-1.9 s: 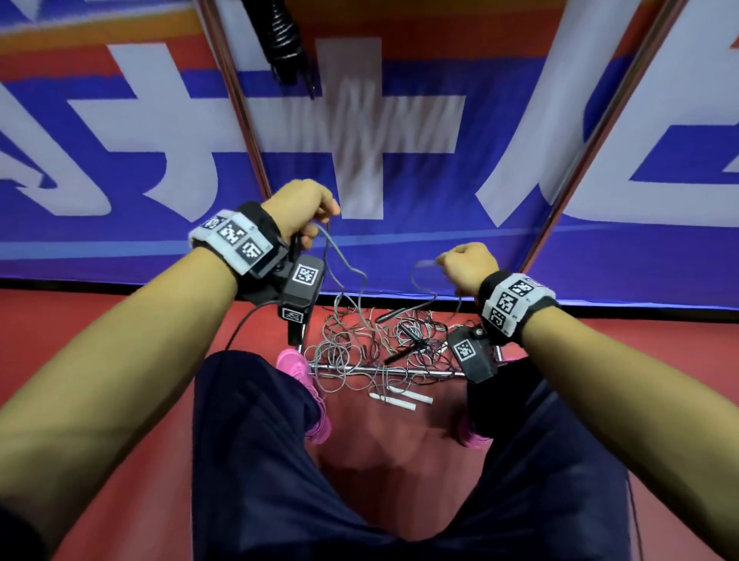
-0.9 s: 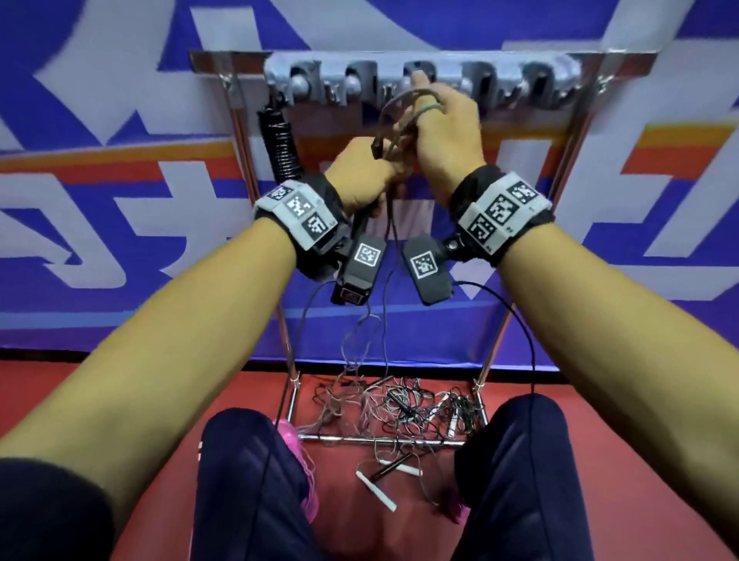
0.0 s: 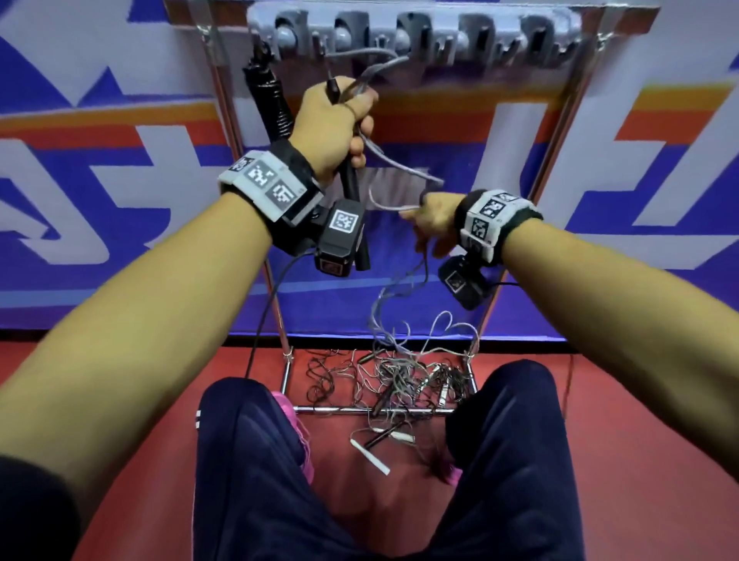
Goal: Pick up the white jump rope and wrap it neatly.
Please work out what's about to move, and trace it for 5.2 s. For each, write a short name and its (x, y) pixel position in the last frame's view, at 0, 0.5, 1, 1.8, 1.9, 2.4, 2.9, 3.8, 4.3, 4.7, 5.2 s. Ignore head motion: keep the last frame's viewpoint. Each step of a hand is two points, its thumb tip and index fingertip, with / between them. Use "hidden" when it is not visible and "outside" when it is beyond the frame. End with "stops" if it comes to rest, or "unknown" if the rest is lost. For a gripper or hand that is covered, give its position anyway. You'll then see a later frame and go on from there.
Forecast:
grey jump rope with black handles: (364, 156) (383, 172) (408, 174) (374, 159) (362, 162) (376, 190) (361, 173) (338, 176) (286, 168) (264, 218) (286, 256)
left hand: (368, 99)/(371, 105) (381, 125)/(384, 126) (419, 200)/(395, 164) (362, 151)/(359, 158) (342, 163)/(344, 169) (388, 194)/(391, 167) (352, 138)/(359, 147) (315, 137)/(319, 164) (262, 116)/(268, 138) (214, 165)/(222, 180) (213, 238)/(222, 240)
right hand: (405, 219)/(420, 235) (432, 217)/(442, 217) (451, 51)/(440, 99) (404, 156)/(393, 175) (438, 97)/(425, 119) (425, 38)/(408, 63) (412, 167)/(412, 151) (380, 216)/(381, 248) (352, 261)/(361, 303) (373, 273)/(381, 275) (457, 222)/(450, 224)

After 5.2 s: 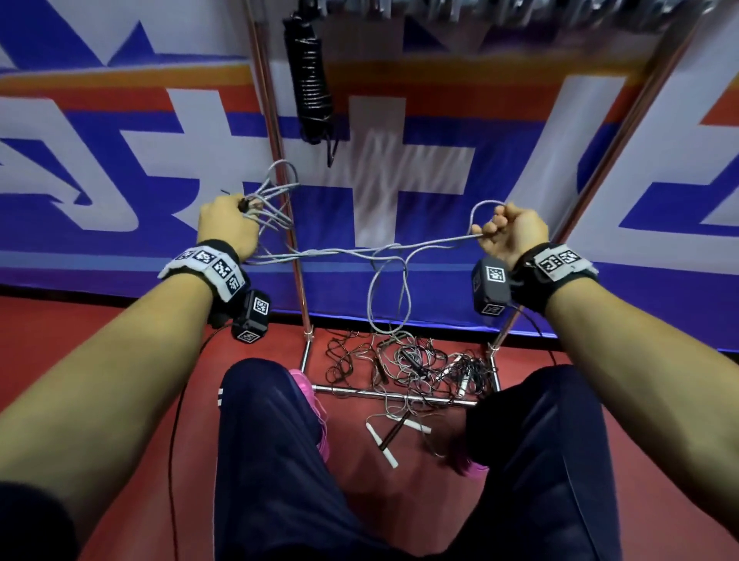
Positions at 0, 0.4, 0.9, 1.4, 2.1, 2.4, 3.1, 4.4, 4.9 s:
white-handled jump rope: (395, 436) (395, 436) (395, 436) (395, 436) (395, 436) (395, 436) (388, 436) (486, 128) (439, 230)
grey jump rope with black handles: (318, 237) (318, 241) (346, 293) (335, 322) (354, 348) (363, 366) (363, 383) stops
left hand: (244, 215)/(253, 217) (255, 202)/(260, 209) (319, 280)/(319, 248) (289, 307)/(276, 315) (314, 339)/(319, 337) (321, 362)/(326, 361) (356, 422)/(348, 409) (412, 253)/(404, 264) (428, 109)/(441, 116)
right hand: (506, 211)/(499, 212) (502, 192)/(499, 199) (382, 222)/(398, 223) (387, 266)/(396, 270) (404, 325)/(409, 330) (416, 391)/(416, 395) (382, 464)/(402, 441) (476, 178)/(479, 163) (403, 264)/(420, 262)

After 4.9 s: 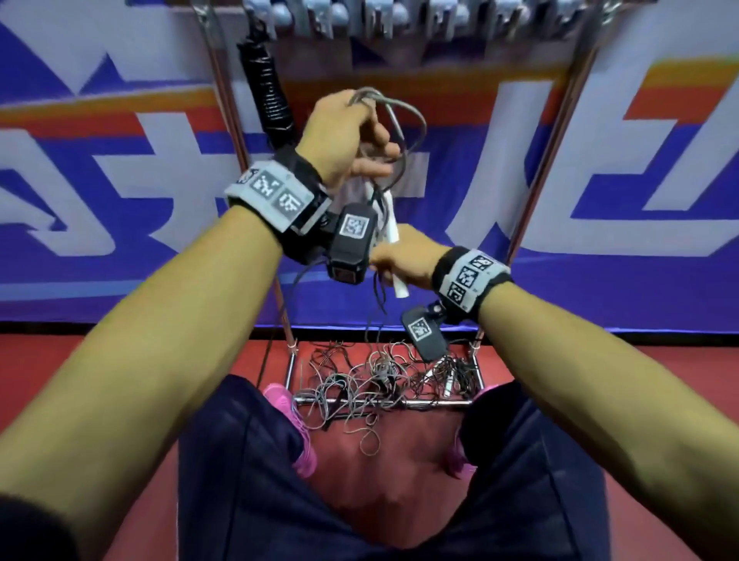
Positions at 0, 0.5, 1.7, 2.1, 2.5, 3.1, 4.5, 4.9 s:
white-handled jump rope: (389, 220) outside (394, 271) (380, 334) (380, 341) (369, 317) (380, 314) (402, 348)
left hand: (366, 111)/(375, 116) (419, 199)/(411, 202) (410, 266)/(415, 283) (397, 326)/(394, 336) (389, 350)/(388, 350) (383, 313)/(381, 323) (372, 301)/(371, 330) (401, 328)/(381, 354)
right hand: (360, 255)/(377, 253) outside (380, 308)/(396, 289) (401, 321)/(386, 291) (400, 317)/(391, 320) (390, 316)/(398, 331) (380, 357)/(396, 365) (405, 333)/(415, 333)

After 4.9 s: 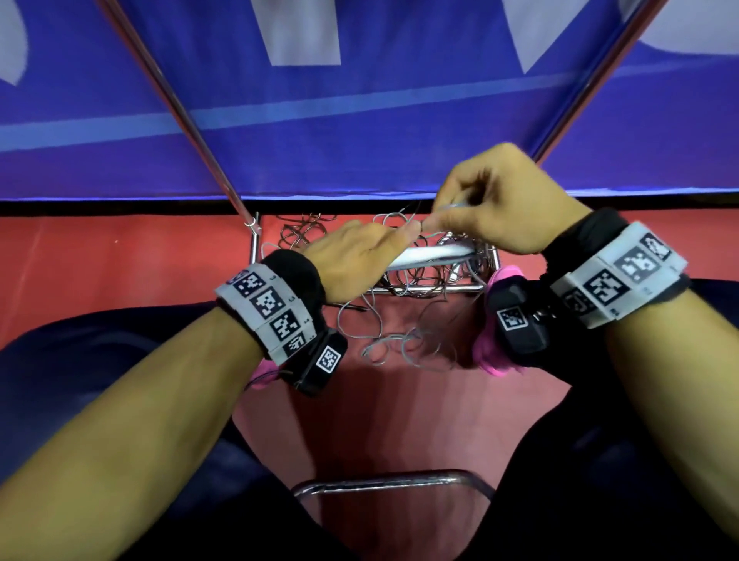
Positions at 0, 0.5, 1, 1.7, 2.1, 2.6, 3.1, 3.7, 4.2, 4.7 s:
white-handled jump rope: (416, 256) (388, 159) (381, 203) (392, 195) (372, 258) (423, 244) (386, 201) (388, 202) (383, 209) (417, 253)
left hand: (413, 216)/(375, 264) (343, 112)/(371, 177) (343, 176)/(341, 205) (353, 185)/(333, 211) (359, 220)/(348, 240) (404, 174)/(370, 235) (348, 187)/(347, 216) (362, 174)/(334, 224) (353, 177)/(328, 215) (402, 194)/(388, 247)
right hand: (420, 226)/(439, 224) (377, 199)/(406, 219) (369, 247)/(372, 249) (371, 253)/(377, 253) (368, 261)/(379, 264) (396, 216)/(426, 219) (384, 215)/(388, 238) (354, 223)/(357, 247) (367, 263)/(380, 260) (397, 228)/(431, 228)

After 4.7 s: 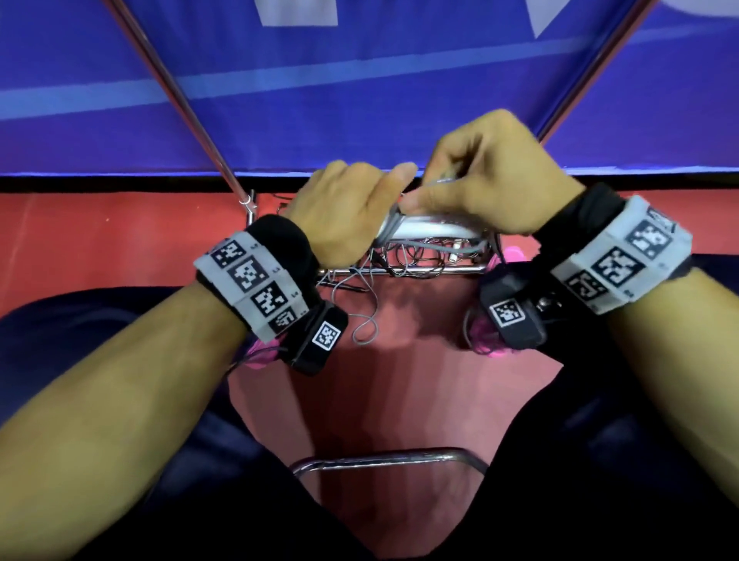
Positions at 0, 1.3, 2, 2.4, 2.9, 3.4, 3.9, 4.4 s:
white-handled jump rope: (418, 229) (381, 148) (358, 206) (401, 234) (385, 153) (386, 157) (383, 147) (373, 140)
left hand: (403, 165)/(387, 223) (333, 118)/(335, 162) (339, 160)/(317, 197) (382, 177)/(336, 210) (366, 114)/(336, 181) (341, 144)/(345, 172) (352, 128)/(370, 148) (311, 96)/(336, 136)
right hand: (397, 202)/(434, 203) (352, 186)/(357, 207) (351, 238)/(368, 236) (383, 208)/(416, 196) (379, 174)/(372, 173) (351, 187)/(360, 201) (357, 176)/(347, 194) (355, 166)/(343, 189)

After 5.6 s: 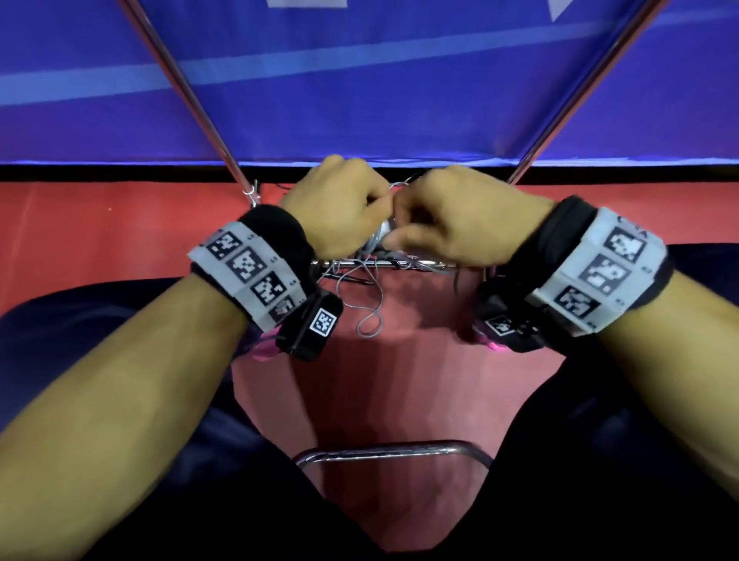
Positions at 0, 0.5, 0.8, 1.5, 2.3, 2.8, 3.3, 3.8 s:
white-handled jump rope: (383, 231) (412, 242) (437, 218) (402, 137) (368, 182) (428, 207) (387, 132) (400, 150)
left hand: (385, 197)/(355, 218) (422, 174)/(369, 218) (438, 191)/(401, 207) (370, 126)/(378, 151) (357, 140)/(334, 178) (404, 107)/(410, 185) (343, 95)/(350, 151) (397, 139)/(390, 157)
right hand: (381, 244)/(417, 234) (421, 228)/(425, 209) (398, 189)/(421, 187) (377, 174)/(381, 214) (383, 212)/(396, 213) (412, 173)/(442, 181) (371, 167)/(381, 194) (357, 179)/(399, 213)

